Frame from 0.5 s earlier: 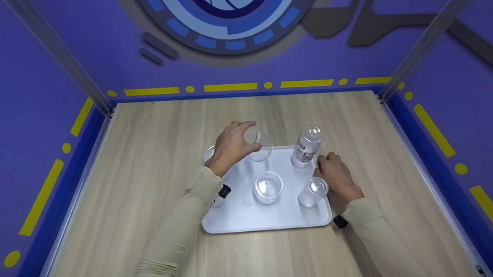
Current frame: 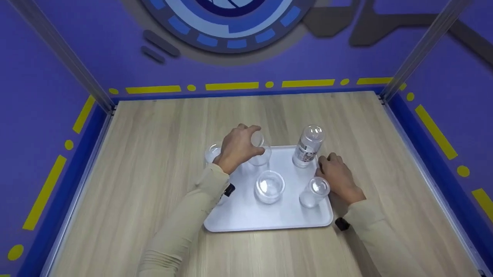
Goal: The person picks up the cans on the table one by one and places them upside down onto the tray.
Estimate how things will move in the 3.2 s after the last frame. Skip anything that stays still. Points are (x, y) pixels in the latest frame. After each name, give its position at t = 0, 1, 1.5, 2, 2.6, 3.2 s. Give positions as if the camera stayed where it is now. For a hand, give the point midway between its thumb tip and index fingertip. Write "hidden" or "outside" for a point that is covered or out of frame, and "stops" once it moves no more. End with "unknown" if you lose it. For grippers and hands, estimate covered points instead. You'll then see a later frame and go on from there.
left hand: (265, 142) (269, 145) (271, 146) (273, 148) stops

